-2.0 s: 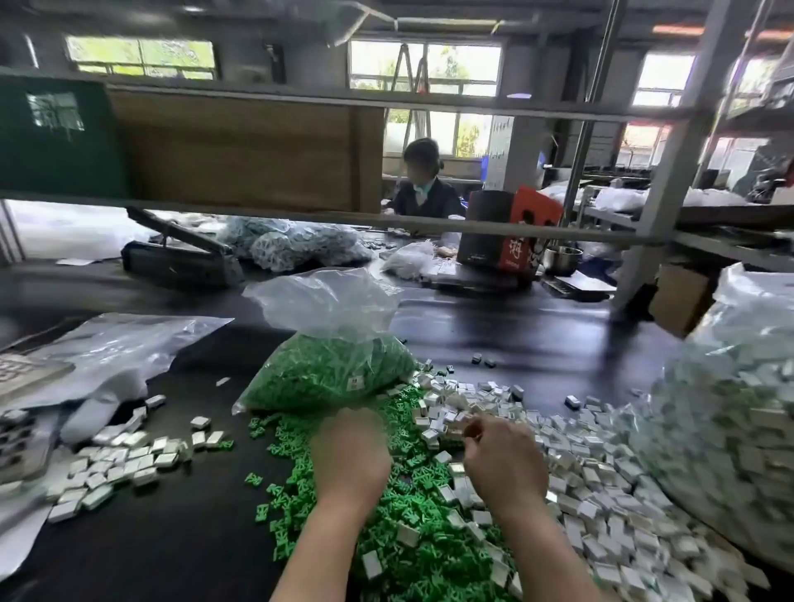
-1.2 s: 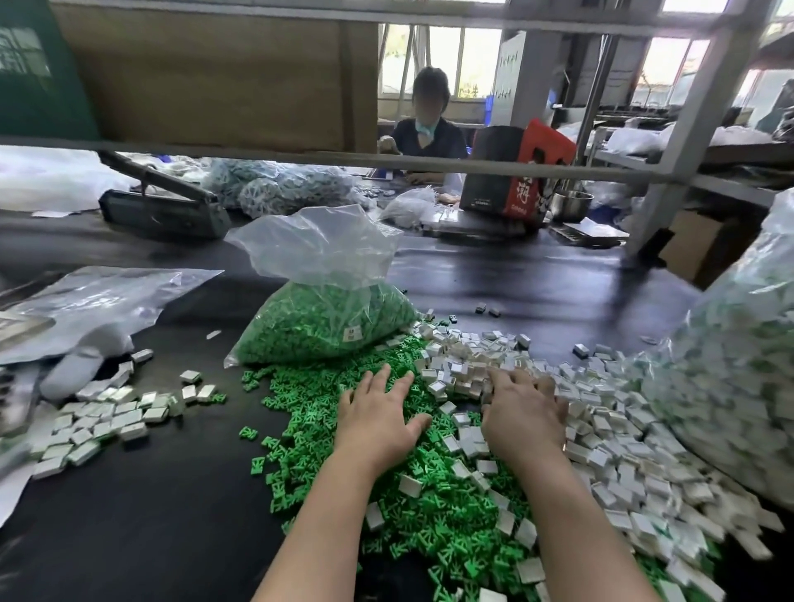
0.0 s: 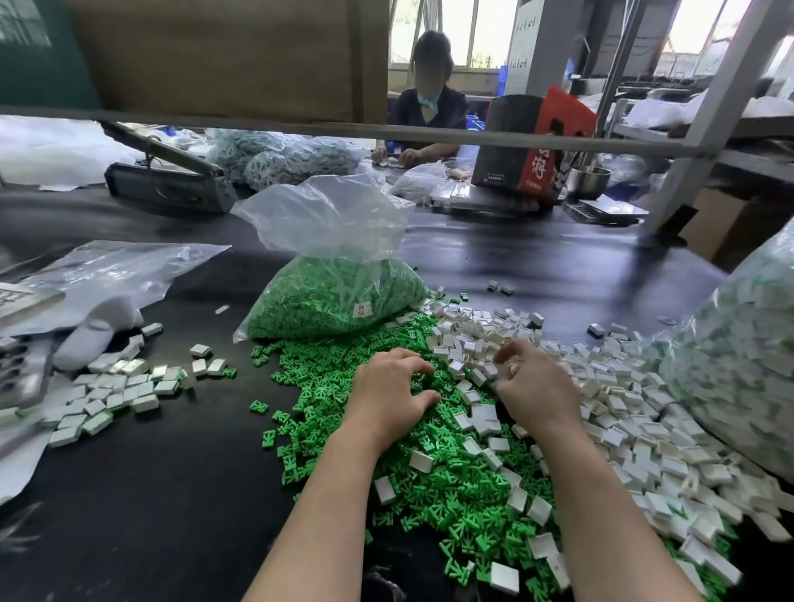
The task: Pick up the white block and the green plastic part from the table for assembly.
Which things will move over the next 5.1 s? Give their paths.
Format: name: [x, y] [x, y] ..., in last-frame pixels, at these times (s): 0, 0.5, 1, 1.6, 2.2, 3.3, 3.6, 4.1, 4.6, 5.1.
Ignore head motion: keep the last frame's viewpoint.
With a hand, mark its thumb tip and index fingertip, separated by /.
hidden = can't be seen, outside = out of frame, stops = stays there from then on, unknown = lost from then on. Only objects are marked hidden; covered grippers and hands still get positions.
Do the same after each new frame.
white plastic block: hidden [476, 361] [446, 358] [409, 354] [415, 340] [418, 334] [418, 337] [423, 341] [427, 347] [430, 351]
green plastic part: hidden hidden hidden hidden hidden [433, 334] [428, 337] [429, 343] [433, 346] [436, 351]
left hand: [441, 387]/[436, 362] [449, 376]/[451, 342] [473, 384]/[463, 361] [422, 361]/[409, 355] [419, 343]/[416, 341] [416, 337]/[419, 332] [419, 340]/[423, 334] [422, 340]/[425, 335] [426, 345]/[427, 343] [427, 350]/[432, 346]
right hand: [502, 375]/[494, 356] [483, 357]/[485, 350] [446, 354]/[460, 348] [432, 383]/[419, 365] [426, 373]/[433, 371] [434, 335]/[437, 326] [432, 339]/[433, 332] [431, 346]/[434, 343] [431, 351]/[433, 356] [431, 356]/[434, 360]

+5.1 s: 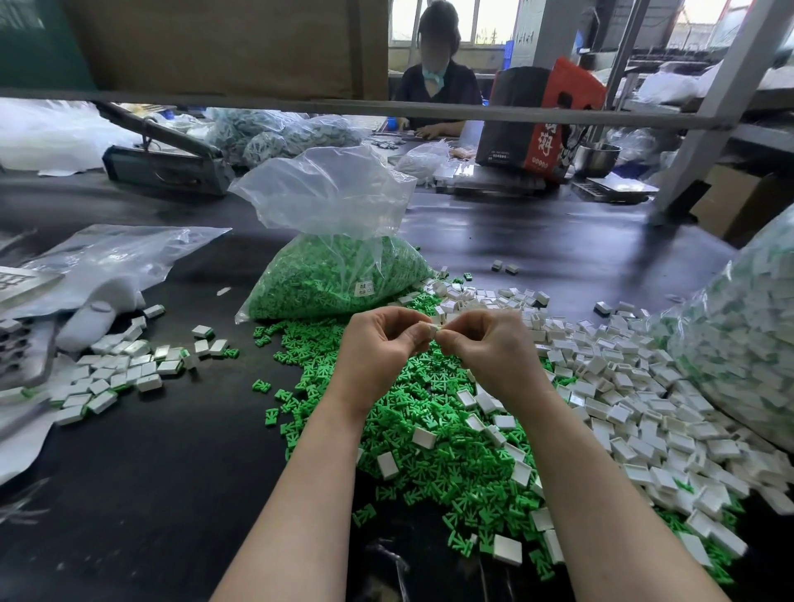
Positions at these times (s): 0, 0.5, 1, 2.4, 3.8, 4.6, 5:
white plastic block: [433, 329] [431, 331] [430, 324] hidden hidden [420, 324] [259, 331]
left hand: [430, 328]/[434, 323] [428, 329]/[436, 326] [430, 320]/[432, 311] [435, 324]/[440, 327] [433, 331]/[438, 331] [417, 323]/[423, 320] [254, 326]/[252, 334]
right hand: [433, 334]/[437, 338] [428, 335]/[434, 336] [436, 324]/[437, 328] [434, 317]/[414, 337] [428, 322]/[421, 341] [432, 318]/[416, 343] [458, 315]/[444, 333]

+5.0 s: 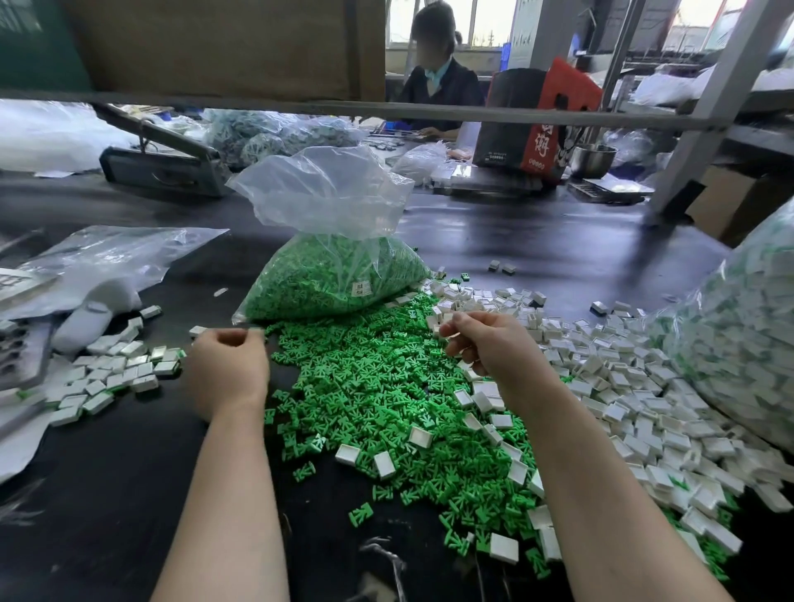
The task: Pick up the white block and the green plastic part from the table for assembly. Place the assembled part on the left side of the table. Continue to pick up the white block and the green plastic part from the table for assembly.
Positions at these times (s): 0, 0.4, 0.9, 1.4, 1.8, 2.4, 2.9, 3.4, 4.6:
white plastic block: [256, 331] [247, 341] [237, 353] [226, 365] stops
white plastic block: hidden hidden hidden hidden hidden hidden [430, 338] [416, 307] [419, 312]
left hand: [251, 326]/[249, 335] [223, 371]/[216, 356] [267, 366]/[264, 354] [355, 341]/[365, 341] [410, 348]/[422, 342] [426, 364]/[437, 352] [450, 349]/[442, 335] [417, 313]/[419, 305] [419, 316]/[417, 312]
right hand: [454, 315]/[440, 333] [458, 315]/[445, 333] [457, 316]/[443, 335] [465, 356]/[474, 356] [487, 358]/[481, 360] [495, 358]/[500, 365] [435, 329]/[443, 323] [423, 381]/[421, 369] [443, 313]/[440, 299]

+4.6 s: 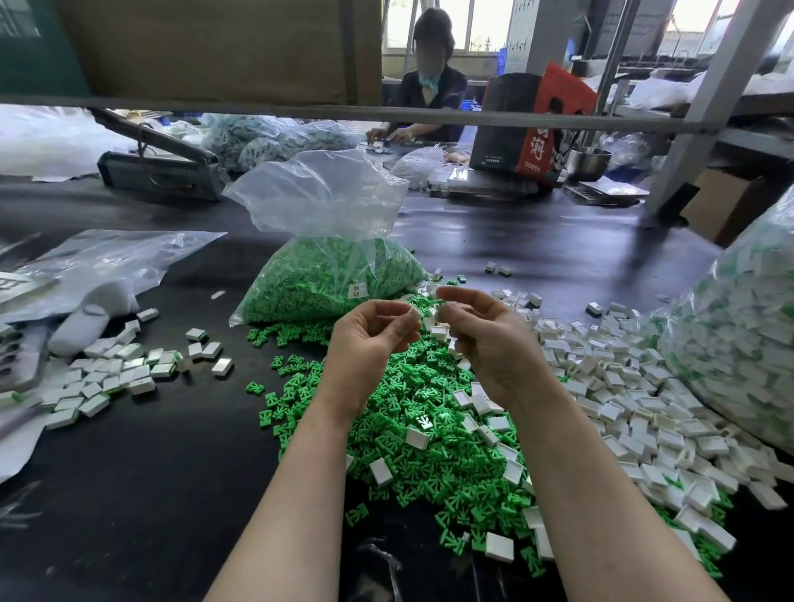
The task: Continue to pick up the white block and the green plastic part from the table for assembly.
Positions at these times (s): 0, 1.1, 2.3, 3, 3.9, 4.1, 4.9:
white plastic block: [414, 313] [422, 319] [418, 329] stops
green plastic part: [435, 307] [430, 313] [424, 327] stops
left hand: [414, 317]/[413, 312] [423, 320]/[422, 316] [420, 332]/[420, 328] [418, 336]/[423, 331] [413, 333]/[417, 332] [415, 331]/[419, 328] [413, 328]/[425, 351]
right hand: [439, 314]/[435, 299] [430, 313]/[436, 309] [428, 329]/[428, 331] [426, 334]/[427, 335] [422, 335]/[422, 335] [422, 332]/[424, 341] [427, 333]/[433, 355]

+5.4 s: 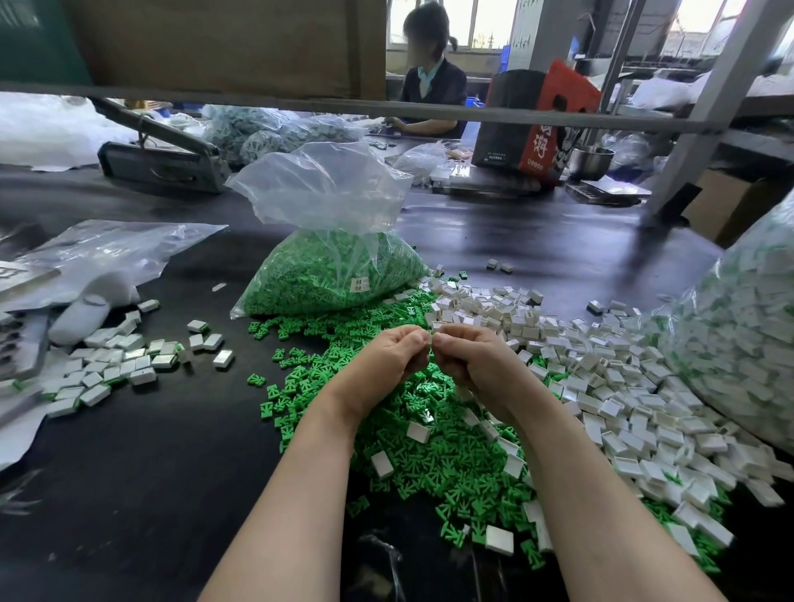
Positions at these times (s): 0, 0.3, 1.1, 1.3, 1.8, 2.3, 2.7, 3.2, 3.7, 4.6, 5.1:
right hand: [428, 338]/[430, 352] [428, 343]/[425, 353] [431, 348]/[428, 359] [431, 349]/[430, 360] [432, 336]/[433, 356] [433, 335]/[440, 363] [433, 345]/[444, 369] [436, 337]/[446, 368] [443, 332]/[453, 349] [435, 332]/[442, 347] [432, 339]/[437, 365]

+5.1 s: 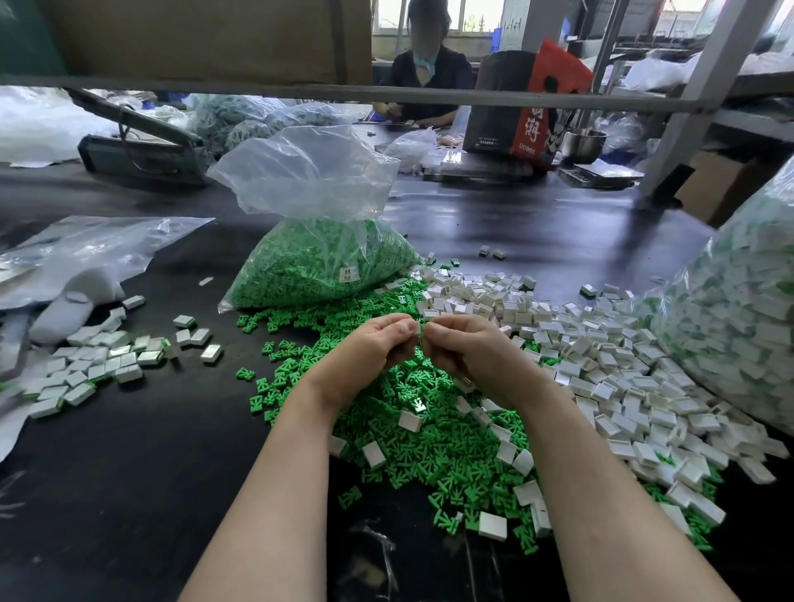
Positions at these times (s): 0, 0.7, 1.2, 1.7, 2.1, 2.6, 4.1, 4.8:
white plastic block: [417, 326] [422, 336] [423, 333] [423, 333] [420, 335] [422, 324] [399, 333] [397, 345]
green plastic part: [423, 326] [427, 336] [427, 333] [428, 331] [425, 335] [431, 323] [399, 490] [393, 583]
left hand: [416, 322]/[420, 340] [423, 333]/[422, 353] [424, 331]/[423, 351] [423, 330]/[427, 352] [421, 331]/[427, 353] [425, 327]/[426, 323] [402, 335]/[401, 333] [391, 343]/[391, 338]
right hand: [422, 327]/[427, 353] [423, 341]/[430, 355] [423, 338]/[425, 352] [422, 337]/[421, 350] [423, 336]/[419, 355] [435, 313]/[438, 347] [378, 468]/[381, 472] [410, 345]/[419, 361]

